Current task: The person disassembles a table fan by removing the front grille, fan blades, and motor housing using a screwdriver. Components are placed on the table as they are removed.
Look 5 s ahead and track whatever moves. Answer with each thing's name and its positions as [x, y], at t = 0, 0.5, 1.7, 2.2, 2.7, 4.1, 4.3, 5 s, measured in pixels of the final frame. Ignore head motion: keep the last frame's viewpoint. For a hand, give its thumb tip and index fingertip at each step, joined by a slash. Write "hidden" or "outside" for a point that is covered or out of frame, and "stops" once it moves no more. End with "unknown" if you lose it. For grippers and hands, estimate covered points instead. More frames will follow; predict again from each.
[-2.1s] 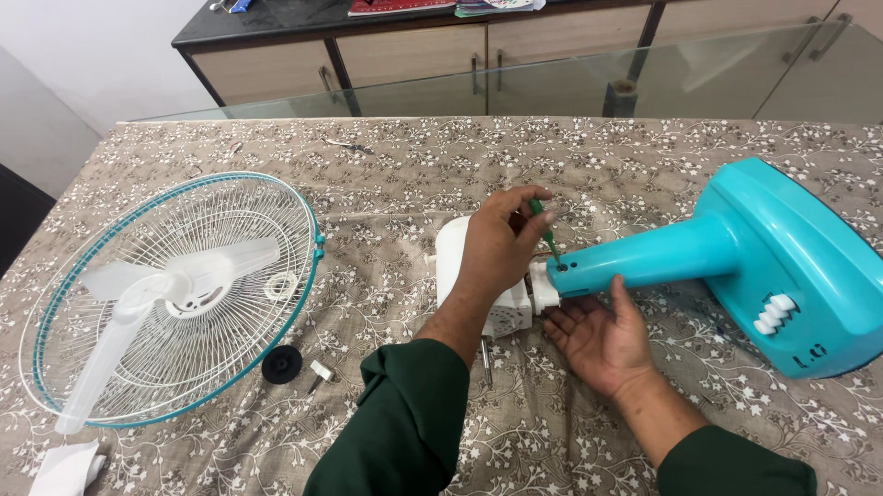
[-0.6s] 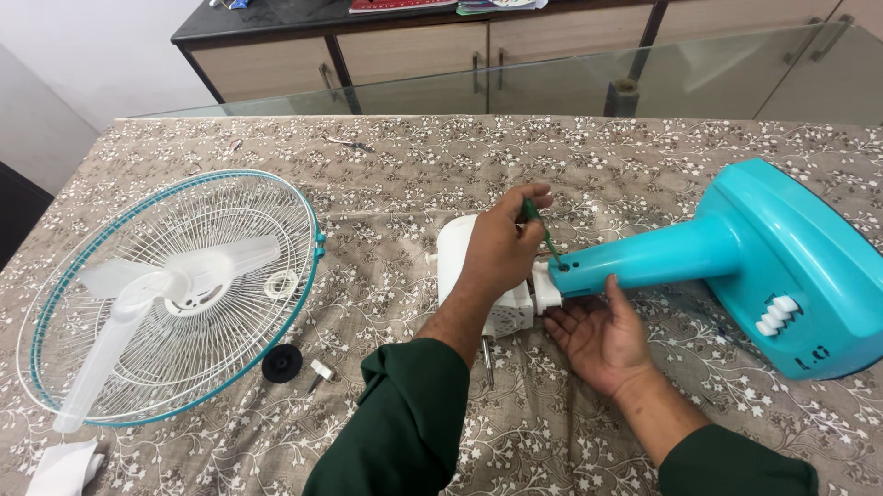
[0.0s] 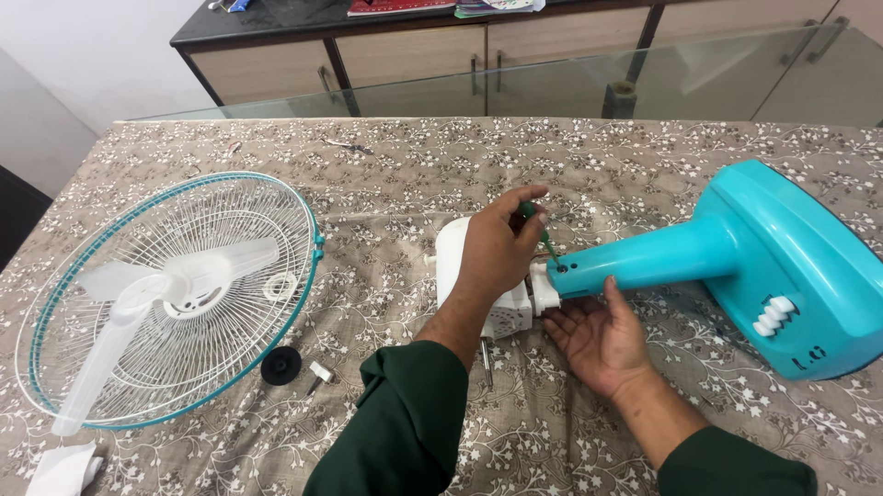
green-handled screwdriver: [539, 230] [526, 225] hidden hidden [520, 215] [236, 444] [227, 452] [233, 463]
left hand: [545, 215]/[544, 189] [514, 197]/[511, 173] [568, 274]/[575, 234] [567, 258]/[568, 224] [535, 216]/[525, 185] [271, 416]/[235, 410] [251, 424]/[228, 417] [256, 430]/[232, 424]
right hand: [613, 275]/[563, 285] [619, 263]/[559, 281] [597, 263]/[565, 269] [570, 318]/[572, 316] [565, 339]/[555, 319] [609, 310]/[617, 311] [555, 341]/[563, 330] [328, 494]/[306, 429]

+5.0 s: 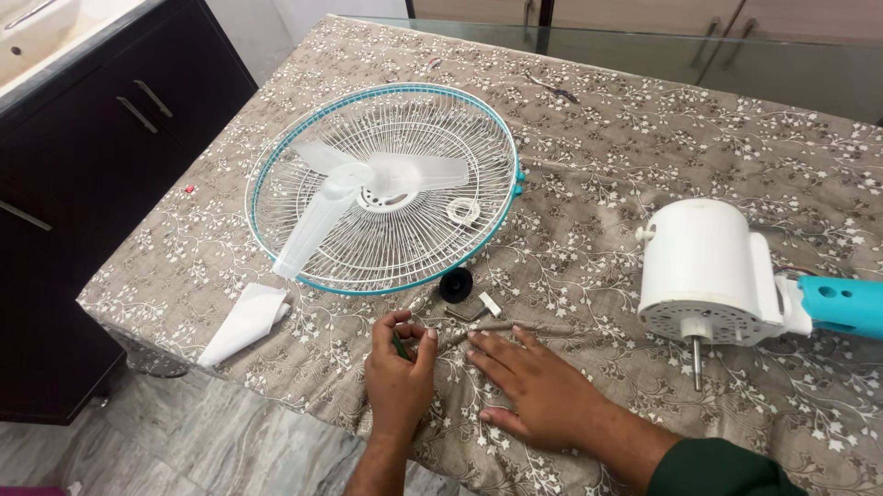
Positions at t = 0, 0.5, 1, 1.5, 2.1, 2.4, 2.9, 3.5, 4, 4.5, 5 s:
green-handled screwdriver: [404, 350] [414, 361] [412, 355] [633, 430] [632, 424] [638, 429] [643, 432] [658, 344] [669, 284] [658, 289] [646, 294]
white fan motor housing: [705, 273] [705, 273] [705, 273] [712, 278] [705, 275] [716, 278] [721, 281] [732, 268] [764, 182] [767, 167] [756, 174]
teal fan base with stand: [855, 307] [855, 307] [855, 307] outside outside outside outside outside stops
left hand: [430, 331]/[410, 316] [429, 327]/[405, 314] [425, 318]/[410, 308] [693, 359]/[683, 381] [675, 347]/[678, 373] [687, 347]/[685, 372] [691, 350]/[690, 376] [690, 319]/[684, 338] [716, 215]/[717, 235] [717, 211]/[708, 231] [684, 287]/[673, 285]
right hand: [479, 415]/[471, 349] [522, 439]/[510, 393] [689, 428]/[690, 418] outside outside outside outside outside outside outside outside

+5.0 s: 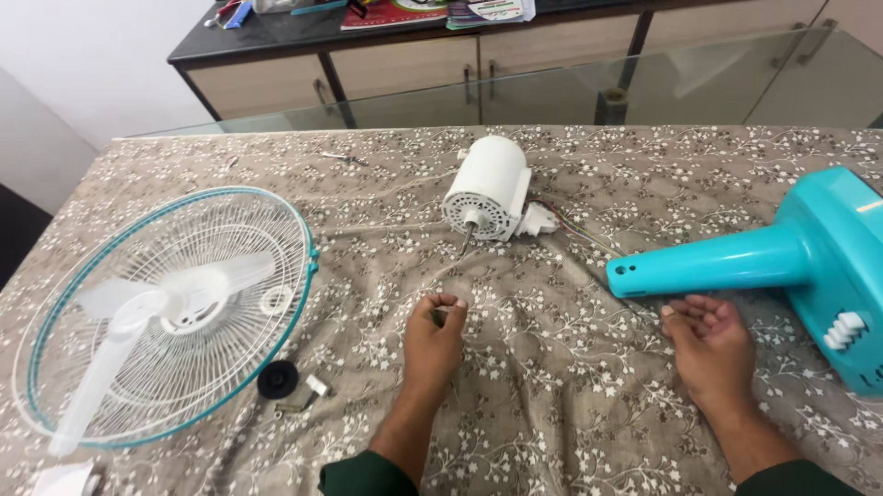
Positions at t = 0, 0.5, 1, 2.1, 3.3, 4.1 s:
green-handled screwdriver: [439, 321] [395, 381] [397, 381] hidden hidden hidden
teal fan base with stand: [800, 266] [799, 259] [794, 264] [600, 309] [507, 385] [439, 331]
left hand: [462, 303]/[458, 303] [413, 340]/[413, 341] [412, 337]/[411, 337] [613, 480]/[582, 360] outside/[439, 443] [385, 413]/[372, 371]
right hand: [668, 311]/[687, 297] [849, 350]/[851, 340] [833, 332]/[837, 329] [614, 419]/[625, 359] [690, 420]/[707, 415] [695, 422]/[709, 415]

